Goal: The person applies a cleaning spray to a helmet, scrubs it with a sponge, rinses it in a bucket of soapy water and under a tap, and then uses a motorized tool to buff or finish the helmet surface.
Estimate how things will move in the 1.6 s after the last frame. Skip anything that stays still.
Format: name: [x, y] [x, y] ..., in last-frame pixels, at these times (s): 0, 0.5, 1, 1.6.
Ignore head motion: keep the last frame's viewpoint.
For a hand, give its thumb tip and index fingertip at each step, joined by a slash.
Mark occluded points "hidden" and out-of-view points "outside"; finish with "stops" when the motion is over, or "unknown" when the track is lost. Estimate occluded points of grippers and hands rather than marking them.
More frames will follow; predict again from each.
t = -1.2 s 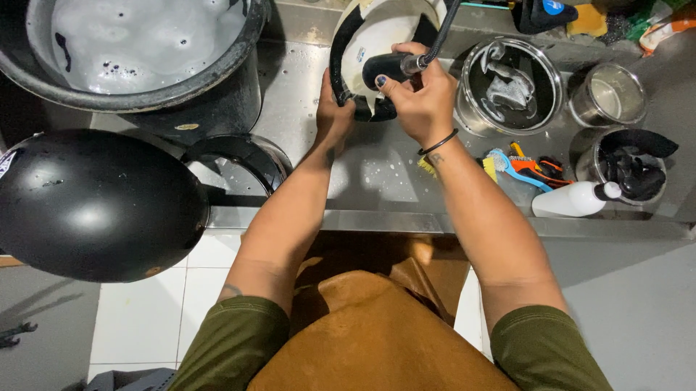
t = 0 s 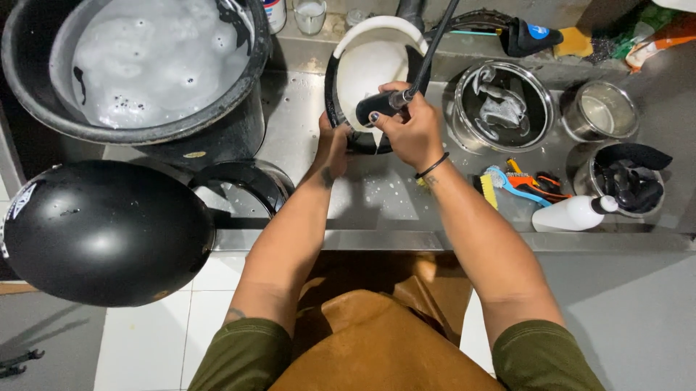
white foam helmet liner with black padding: [376, 83] [375, 82] [373, 68] [370, 60]
black faucet spray head with hose: [382, 106] [387, 114] [434, 91] [439, 75]
left hand: [350, 123]/[328, 103] [344, 116]/[329, 104] [335, 118]/[311, 88] [330, 117]/[306, 83]
right hand: [374, 115]/[385, 92] [382, 123]/[389, 100] [429, 102]/[440, 77] [430, 85]/[452, 64]

